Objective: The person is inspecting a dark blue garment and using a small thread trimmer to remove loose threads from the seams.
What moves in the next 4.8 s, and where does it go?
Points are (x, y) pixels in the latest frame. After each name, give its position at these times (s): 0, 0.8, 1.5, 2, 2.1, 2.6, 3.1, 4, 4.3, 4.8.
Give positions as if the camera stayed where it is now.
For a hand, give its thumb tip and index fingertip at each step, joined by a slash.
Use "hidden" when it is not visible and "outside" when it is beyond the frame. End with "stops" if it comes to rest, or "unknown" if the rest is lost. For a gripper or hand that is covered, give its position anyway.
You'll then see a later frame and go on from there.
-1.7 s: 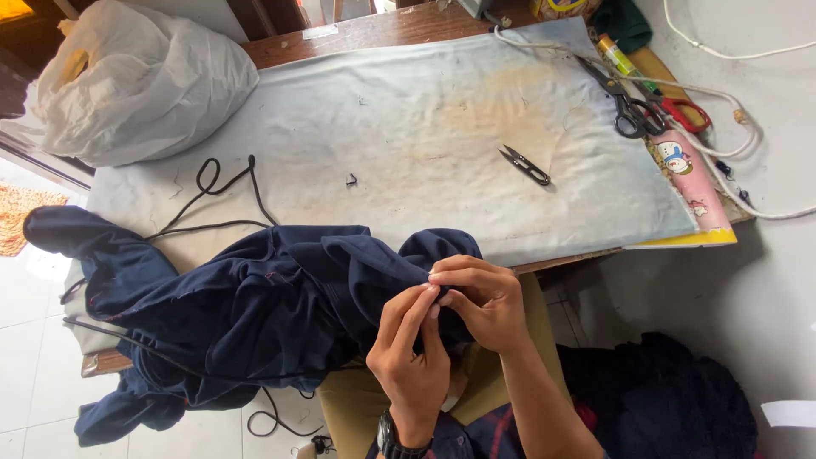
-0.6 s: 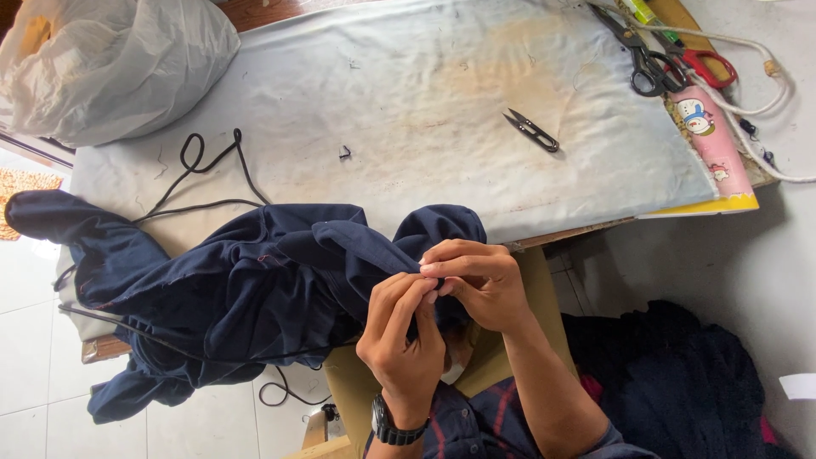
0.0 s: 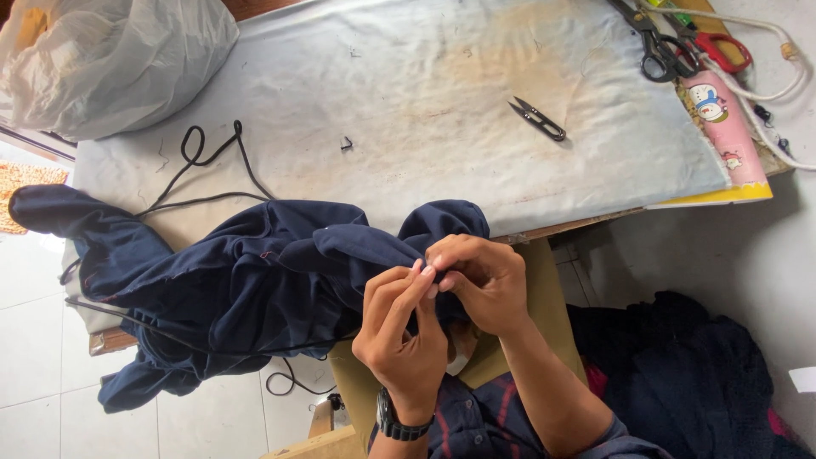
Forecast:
dark blue hooded garment: (255, 283) (260, 282) (264, 288) (269, 288) (269, 288) (269, 291) (262, 302) (256, 307) (253, 309) (245, 314)
left hand: (426, 276)/(433, 272) (434, 278)/(438, 287) (413, 276)/(424, 288) (381, 267)/(388, 273) (368, 266)/(377, 274) (405, 254)/(410, 265) (416, 260)/(418, 273) (424, 264)/(426, 270) (426, 281)/(422, 291) (445, 284)/(434, 287)
right hand: (439, 279)/(436, 268) (448, 278)/(432, 273) (442, 283)/(434, 278) (432, 283)/(427, 273) (440, 281)/(437, 275) (432, 271)/(419, 257) (422, 266)/(420, 276) (428, 268)/(434, 267) (424, 288)/(421, 280) (431, 287)/(436, 282)

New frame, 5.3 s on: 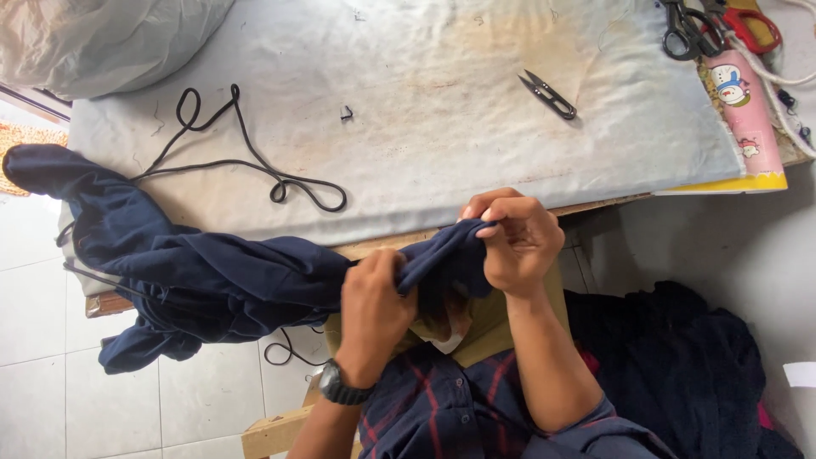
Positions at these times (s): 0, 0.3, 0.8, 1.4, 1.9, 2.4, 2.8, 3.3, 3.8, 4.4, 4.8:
dark blue hooded garment: (249, 280) (321, 275) (292, 223) (280, 232) stops
left hand: (407, 286)/(399, 267) (299, 253)/(319, 231) unknown
right hand: (473, 214)/(484, 224) (494, 193)/(498, 200) (411, 156)/(434, 167) (423, 137)/(431, 128) (420, 139)/(425, 130) (421, 152)/(430, 137) (424, 147)/(427, 130) (424, 147)/(425, 139) (422, 149)/(424, 136) (423, 150)/(424, 138) (424, 153)/(430, 134)

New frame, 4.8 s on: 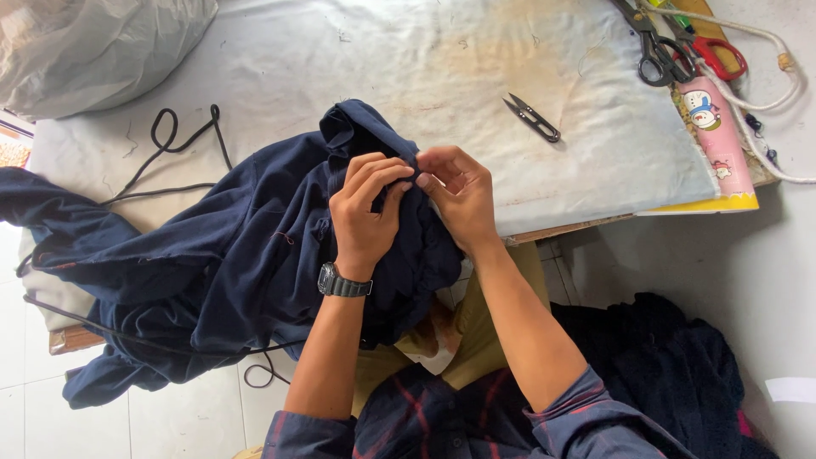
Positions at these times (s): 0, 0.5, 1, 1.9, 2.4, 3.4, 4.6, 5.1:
dark blue hooded garment: (265, 255) (265, 255) (266, 254) (265, 254) (264, 256) (254, 259) (228, 296) (230, 300)
left hand: (406, 169)/(410, 163) (406, 174)/(407, 170) (409, 173)/(409, 163) (403, 172)/(403, 167) (408, 180)/(414, 168) (390, 181)/(398, 178) (378, 193)/(356, 182) (389, 200)/(392, 196)
right hand: (415, 175)/(421, 157) (415, 174)/(413, 163) (417, 173)/(416, 167) (410, 181)/(412, 157) (419, 173)/(420, 169) (402, 171)/(401, 163) (386, 157)/(392, 162) (375, 170)/(384, 176)

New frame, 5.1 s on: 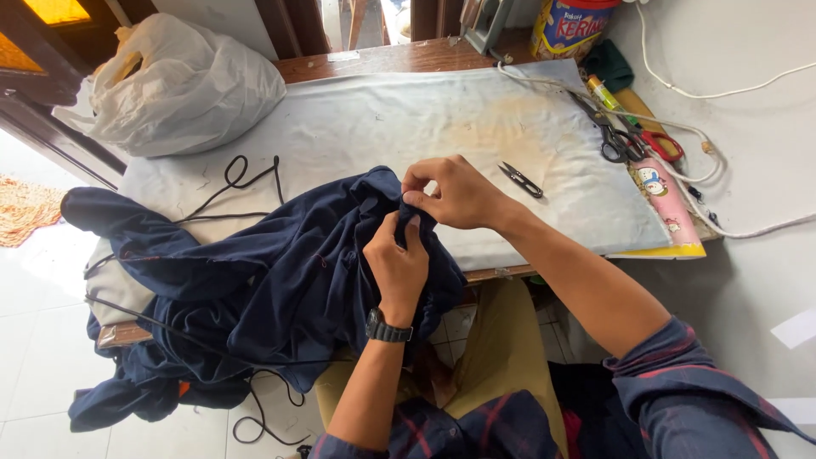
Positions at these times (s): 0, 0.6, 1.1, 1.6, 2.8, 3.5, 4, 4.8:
left hand: (412, 219)/(414, 217) (399, 219)/(408, 233) (397, 217)/(407, 227) (401, 220)/(411, 229) (397, 235)/(407, 238) (404, 251)/(380, 220) (401, 250)/(402, 243) (402, 258)/(408, 254)
right hand: (404, 195)/(410, 200) (400, 207)/(403, 204) (397, 195)/(400, 200) (403, 208)/(401, 206) (409, 203)/(417, 194) (405, 226)/(403, 221) (408, 254)/(400, 238) (410, 264)/(410, 257)

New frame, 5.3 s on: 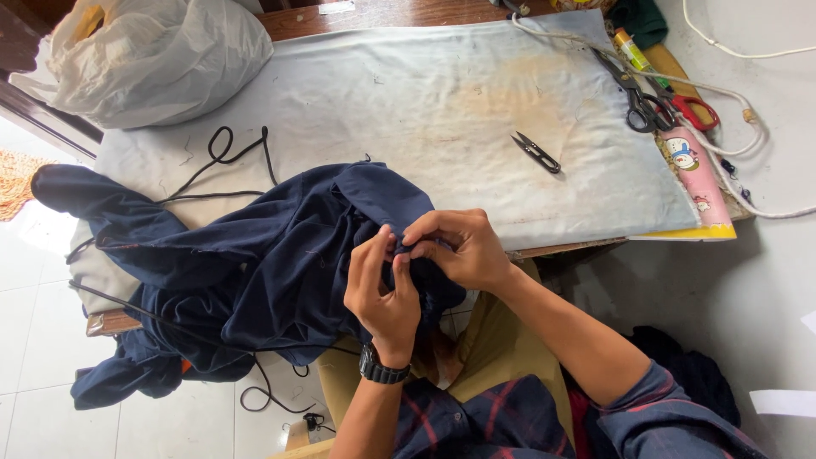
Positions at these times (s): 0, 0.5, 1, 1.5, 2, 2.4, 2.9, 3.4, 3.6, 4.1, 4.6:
left hand: (396, 246)/(390, 228) (392, 246)/(405, 240) (396, 245)/(398, 235) (389, 249)/(397, 253) (407, 245)/(390, 254) (413, 267)/(410, 272) (415, 279)/(411, 262) (400, 264)/(412, 276) (402, 264)/(412, 278) (406, 267)/(402, 261) (394, 248)/(388, 246)
right hand: (406, 246)/(402, 240) (402, 245)/(401, 238) (399, 238)/(405, 237) (397, 249)/(389, 233) (391, 236)/(401, 237) (403, 212)/(421, 217) (401, 234)/(421, 236) (406, 251)/(405, 256) (404, 245)/(404, 253) (409, 233)/(413, 240) (393, 271)/(390, 247)

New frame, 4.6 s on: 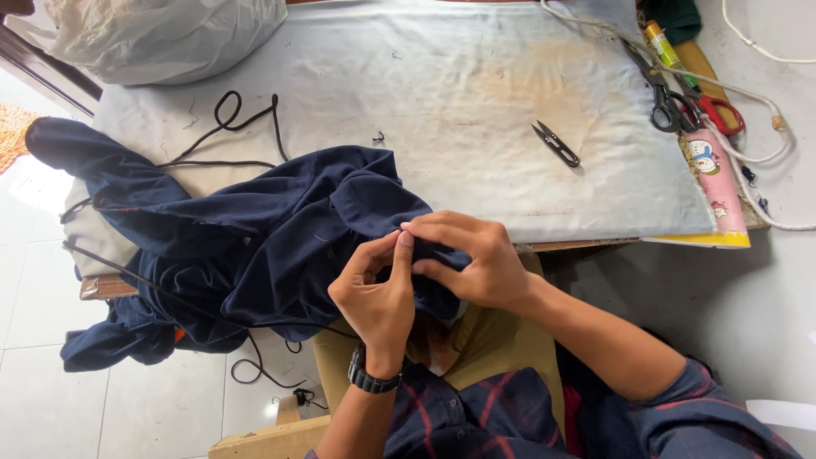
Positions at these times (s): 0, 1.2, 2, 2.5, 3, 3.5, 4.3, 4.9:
dark blue hooded garment: (274, 245) (283, 248) (288, 255) (287, 254) (291, 242) (299, 230) (300, 225) (305, 221)
left hand: (408, 233)/(402, 231) (456, 199)/(450, 166) (451, 197)/(444, 188) (453, 195)/(442, 190) (467, 202)/(458, 198) (453, 196)/(446, 188) (443, 195)/(440, 184) (437, 199)/(441, 187)
right hand: (406, 256)/(404, 232) (451, 181)/(454, 170) (457, 181)/(460, 176) (450, 190)/(451, 185) (452, 191)/(453, 195) (450, 185)/(453, 190) (442, 197)/(441, 180) (450, 192)/(454, 195)

